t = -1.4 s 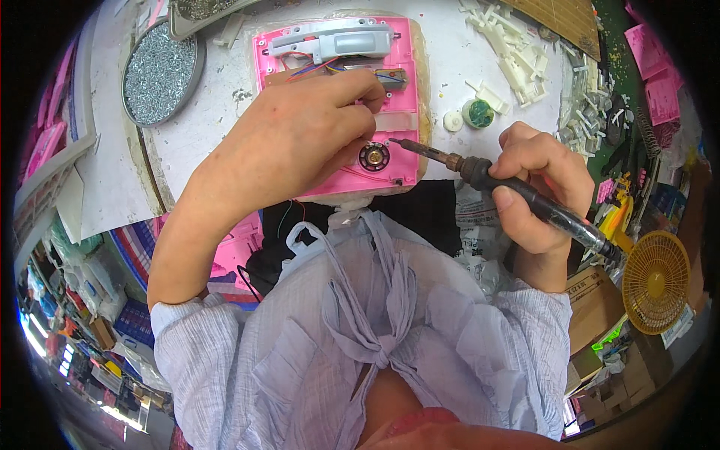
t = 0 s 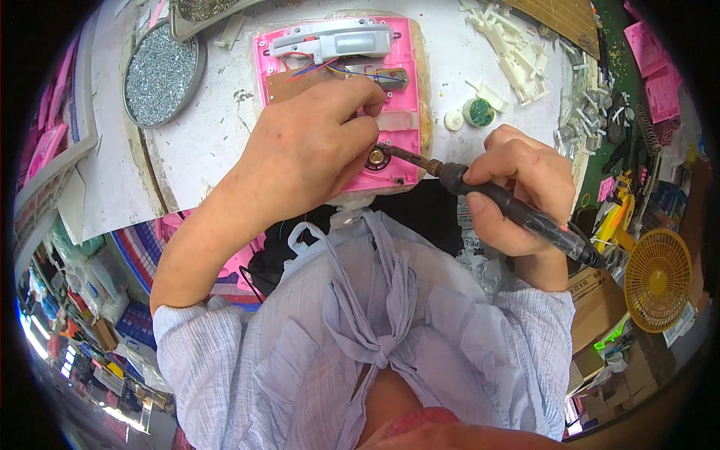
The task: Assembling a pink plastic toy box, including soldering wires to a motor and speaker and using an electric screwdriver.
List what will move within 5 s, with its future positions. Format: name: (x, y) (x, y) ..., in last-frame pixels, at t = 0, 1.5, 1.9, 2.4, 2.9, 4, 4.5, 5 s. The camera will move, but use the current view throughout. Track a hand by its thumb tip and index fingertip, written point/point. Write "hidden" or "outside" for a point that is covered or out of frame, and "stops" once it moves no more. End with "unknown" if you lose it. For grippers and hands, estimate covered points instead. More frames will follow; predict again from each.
soldering iron: (495, 199) (534, 197) (537, 193) (574, 192) (582, 191) (658, 213) (659, 193) (657, 150)
left hand: (361, 144)/(365, 134) (359, 173)/(384, 152) (358, 172)/(372, 147) (337, 145)/(361, 123) (338, 147)/(364, 123) (358, 161)/(369, 148) (325, 151)/(335, 122) (344, 121)/(357, 93)
right hand: (470, 198)/(477, 175) (522, 193)/(529, 171) (529, 189)/(535, 168) (583, 197)/(584, 176) (594, 199)/(594, 177) (665, 204)/(664, 205) (504, 135)/(510, 117) (400, 73)/(424, 70)

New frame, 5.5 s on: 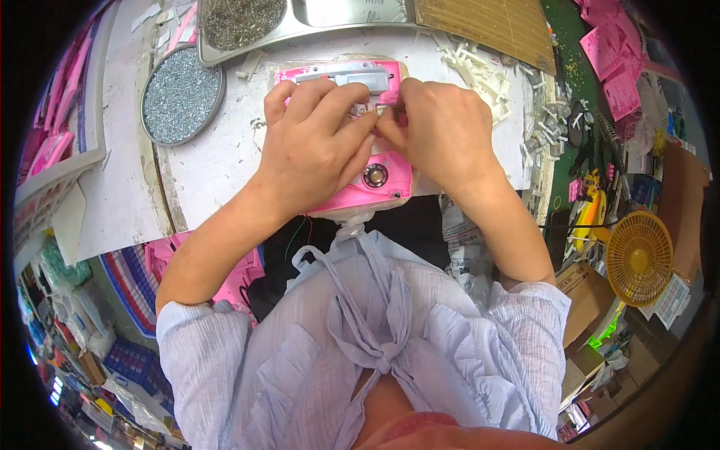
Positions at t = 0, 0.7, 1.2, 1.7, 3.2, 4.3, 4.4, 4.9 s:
left hand: (360, 141)/(374, 119) (363, 136)/(382, 115) (354, 124)/(366, 102) (368, 128)/(383, 111) (370, 118)/(368, 103) (340, 132)/(366, 112) (338, 132)/(364, 111) (352, 107)/(385, 82)
right hand: (391, 115)/(411, 114) (395, 114)/(412, 111) (400, 111)/(413, 117) (401, 112)/(418, 110) (395, 115)/(408, 112) (568, 35)/(573, 39) (585, 34)/(586, 39) (636, 102)/(647, 100)

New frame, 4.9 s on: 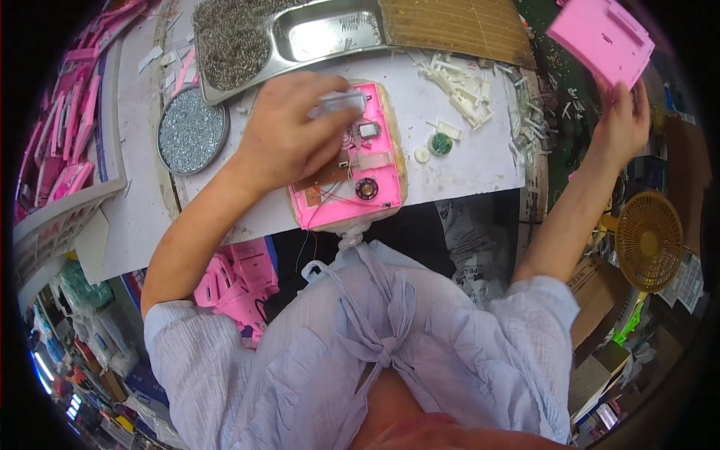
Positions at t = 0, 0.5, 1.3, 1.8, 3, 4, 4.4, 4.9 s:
pink plastic back cover: (601, 40) (340, 157) (333, 159) stops
left hand: (333, 132)/(356, 107) (324, 185)/(279, 125) (311, 200)/(282, 156) (189, 144)/(182, 145) (263, 140)/(263, 138) (281, 140)/(277, 132) (207, 130)/(199, 123) (195, 134)/(191, 135)
right hand: (615, 76)/(628, 72) (399, 191)/(404, 143) (386, 194)/(366, 146) (372, 164)/(370, 144) (370, 86)/(369, 81) (372, 145)/(370, 135) (375, 150)/(371, 137) (380, 162)/(371, 138)

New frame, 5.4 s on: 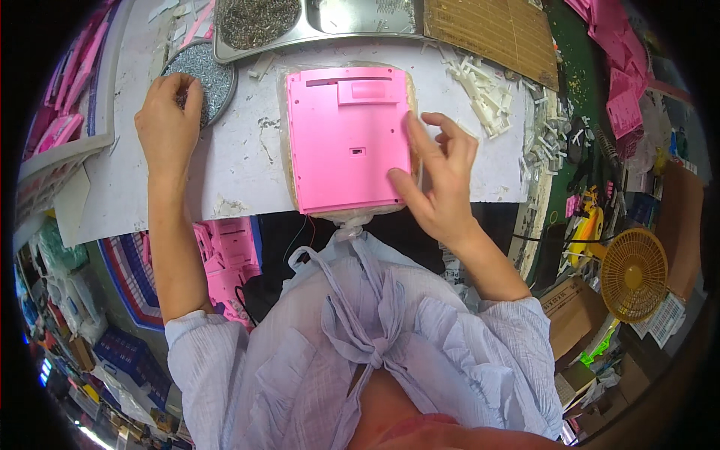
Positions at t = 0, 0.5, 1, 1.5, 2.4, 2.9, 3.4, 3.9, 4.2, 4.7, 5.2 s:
gray electric screwdriver: hidden hidden hidden hidden hidden hidden (582, 286) (455, 245) (568, 247) (538, 253) (540, 238)
left hand: (197, 80)/(191, 83) (207, 83)/(202, 82) (387, 185)/(384, 186) (196, 92)/(191, 89) (207, 83)/(204, 88) (243, 126)/(237, 126) (345, 184)/(346, 174) (342, 203)/(333, 192) (261, 136)/(246, 144) (346, 175)/(333, 174) (347, 172)/(334, 171)
right hand: (395, 172)/(406, 122) (421, 163)/(428, 130) (393, 192)/(403, 177) (411, 171)/(412, 162) (530, 8)/outside outside (512, 334)/(454, 163) (387, 275)/(376, 152) (508, 253)/(483, 177) (455, 253)/(459, 209) (439, 245)/(456, 218)

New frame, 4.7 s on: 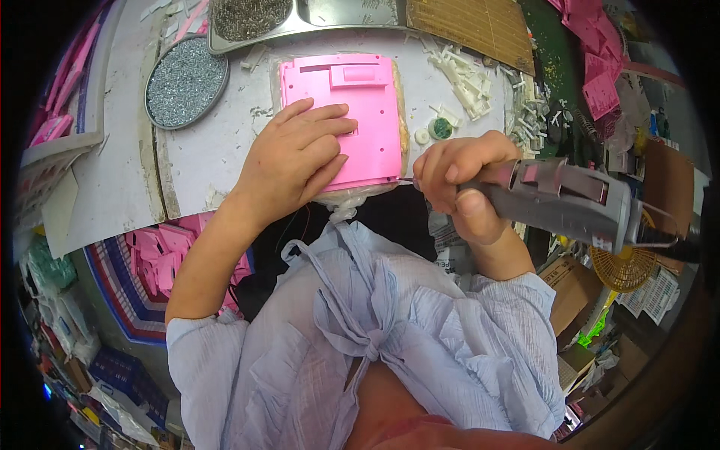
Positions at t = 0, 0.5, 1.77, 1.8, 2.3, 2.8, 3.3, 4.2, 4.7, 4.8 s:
gray electric screwdriver: (534, 197) (535, 180) outside outside (494, 13) (523, 11) outside outside outside outside
left hand: (339, 156)/(327, 155) (340, 153)/(328, 153) (353, 162)/(348, 157) (355, 159)/(350, 154) (364, 154)/(363, 141) (345, 161)/(339, 156) (347, 159)/(341, 154) (300, 134)/(289, 117) (196, 85)/(191, 89) (193, 81)/(188, 90)
right hand: (458, 204)/(455, 168) (444, 193)/(453, 176) (401, 18)/(398, 14) (423, 14)/(413, 5) (448, 19)/(441, 8) (452, 16)/(443, 3) (434, 1)/outside (335, 13)/(297, 12) outside (269, 6)/(279, 4)

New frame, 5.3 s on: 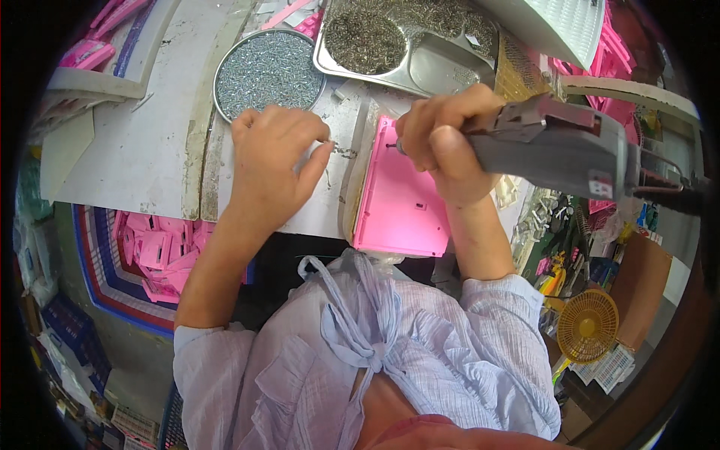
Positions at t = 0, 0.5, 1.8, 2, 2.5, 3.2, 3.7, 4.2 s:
pink toy housing with electronics: (405, 193) (405, 193) (405, 193) (405, 193) (405, 193) (405, 193) (405, 193) (261, 180)
pink plastic back cover: (406, 190) (406, 190) (406, 190) (406, 190) (406, 190) (406, 190) (406, 190) (261, 173)
gray electric screwdriver: (529, 146) (555, 223) (524, 294) (516, 309) (461, 328) (578, 233) (560, 269) (623, 286)
left hand: (330, 143)/(320, 142) (366, 178)/(365, 171) (361, 223)/(356, 215) (362, 231)/(361, 219) (355, 233)/(385, 204) (396, 215)/(424, 190) (400, 214)/(425, 191) (213, 194)/(190, 181)
right hand: (430, 128)/(441, 126) (533, 248)/(493, 168) (478, 330)/(460, 258) (488, 339)/(459, 269) (370, 320)/(389, 291) (539, 209)/(538, 190) (517, 251)/(517, 226) (619, 290)/(624, 267)

